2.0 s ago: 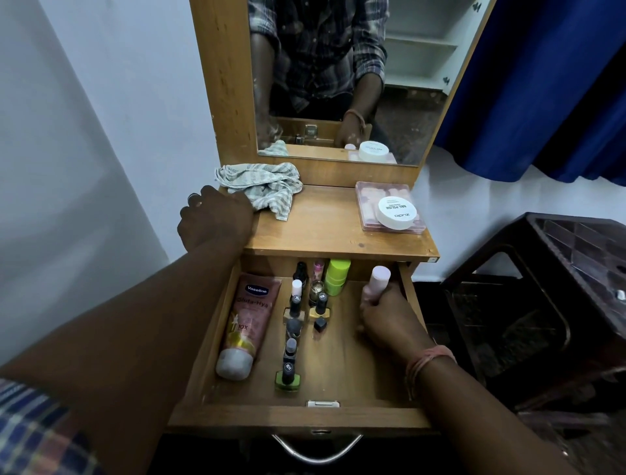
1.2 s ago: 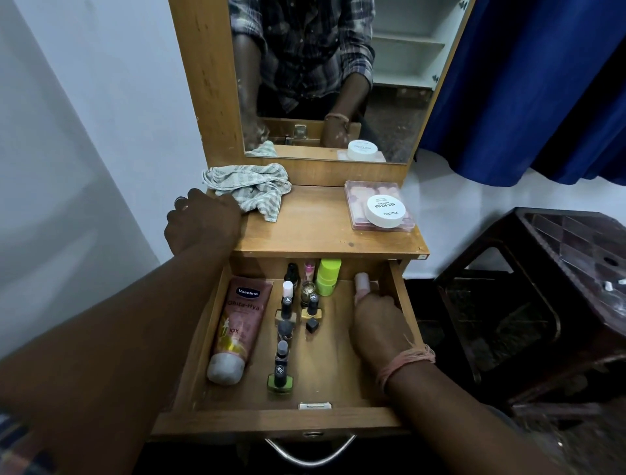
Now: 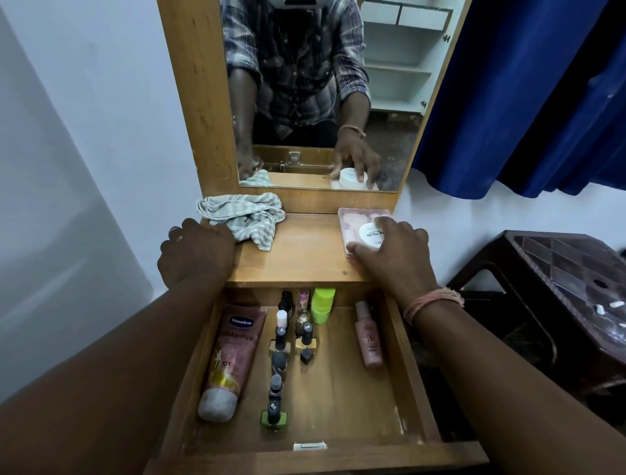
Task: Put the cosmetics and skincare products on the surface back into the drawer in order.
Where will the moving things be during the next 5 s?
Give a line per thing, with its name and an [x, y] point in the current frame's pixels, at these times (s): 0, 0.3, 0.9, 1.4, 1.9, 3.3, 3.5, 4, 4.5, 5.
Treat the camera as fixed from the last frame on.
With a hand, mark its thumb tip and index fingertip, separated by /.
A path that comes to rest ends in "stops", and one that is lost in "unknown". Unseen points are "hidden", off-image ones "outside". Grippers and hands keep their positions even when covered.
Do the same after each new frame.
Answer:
round white jar: [372, 235] [358, 301] [334, 335] [334, 337] [338, 339] stops
clear pink plastic box: [362, 228] [362, 228] [362, 228] [362, 228] [362, 228] [357, 255] [361, 276] [360, 382] [351, 394] [351, 398]
right hand: [349, 243]/[376, 221] [339, 314]/[360, 279] [324, 351]/[339, 318] [322, 365]/[336, 323] [349, 255]/[368, 250] [343, 290]/[380, 254] [350, 321]/[388, 274] [385, 437]/[367, 309] [385, 433]/[356, 348] [381, 430]/[349, 356]

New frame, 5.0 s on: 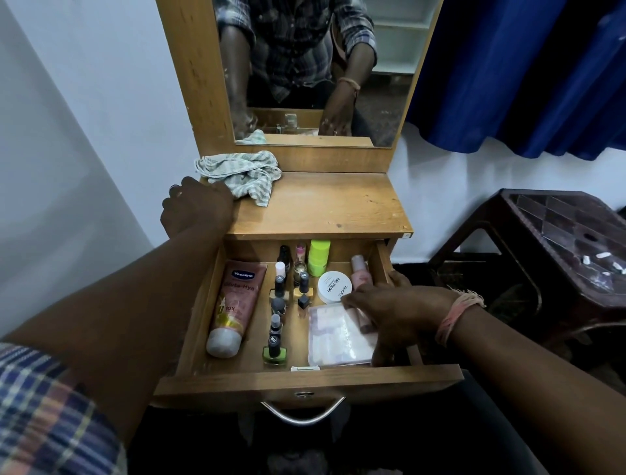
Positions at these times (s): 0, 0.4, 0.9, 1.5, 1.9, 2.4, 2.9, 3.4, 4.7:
small pink bottle: [362, 278] [362, 278] [362, 278] [362, 278] [362, 278] [362, 278] [349, 260] hidden [350, 248]
right hand: [370, 360]/[343, 301] [342, 311]/[347, 282] [352, 274]/[361, 277] [359, 269]/[355, 272] [354, 271]/[354, 273] [332, 319]/[328, 301] [348, 288]/[344, 291] [357, 267]/[353, 274] [357, 264]/[353, 259]

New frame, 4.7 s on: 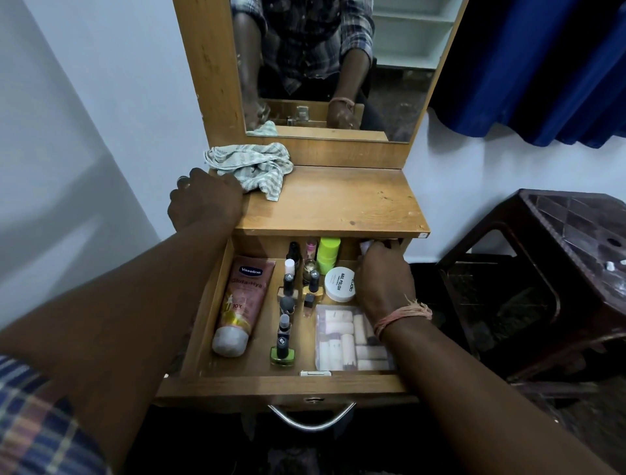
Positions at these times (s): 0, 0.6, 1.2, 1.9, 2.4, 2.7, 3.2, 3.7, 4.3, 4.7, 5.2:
small pink bottle: [367, 248] [354, 264] [352, 270] [372, 293] [259, 292] [254, 309] [256, 327] [261, 332] [256, 340] [266, 333] [266, 333]
round white jar: [340, 284] [335, 283] [347, 277] [362, 270] stops
left hand: [223, 174]/[199, 180] [223, 173]/[198, 180] [223, 173]/[198, 180] [222, 174]/[199, 180] [222, 175]/[201, 179] [221, 176]/[201, 180] [223, 174]/[201, 179] [223, 174]/[201, 179] [221, 175]/[201, 179] [222, 174]/[201, 179] [212, 192]/[201, 194]
right hand: [369, 263]/[365, 258] [348, 269]/[359, 263] [349, 276]/[355, 272] [363, 251]/[360, 264] [236, 261]/[264, 247] [242, 271]/[264, 253] [242, 275]/[256, 274] [248, 266]/[265, 279] [243, 289]/[238, 292] [260, 278]/[253, 282] [339, 283]/[342, 307]

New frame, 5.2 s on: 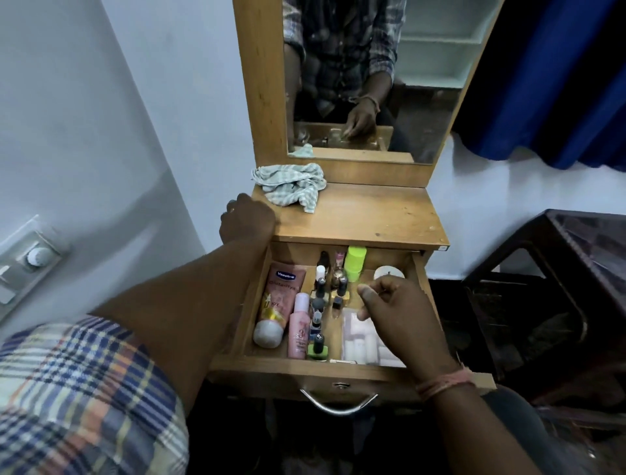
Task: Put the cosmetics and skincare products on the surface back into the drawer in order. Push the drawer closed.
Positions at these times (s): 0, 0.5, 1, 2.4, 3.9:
wooden drawer with metal handle: [339, 318] [339, 318] [342, 309] [340, 281] [338, 262]
left hand: [257, 205]/[248, 206] [283, 323]/[284, 308] [298, 363]/[309, 339] [319, 344]/[330, 331] [328, 277]/[334, 269]
right hand: [364, 285]/[365, 305] [381, 327]/[372, 325] [353, 368]/[349, 362] [355, 342]/[341, 335] [346, 280]/[336, 272]

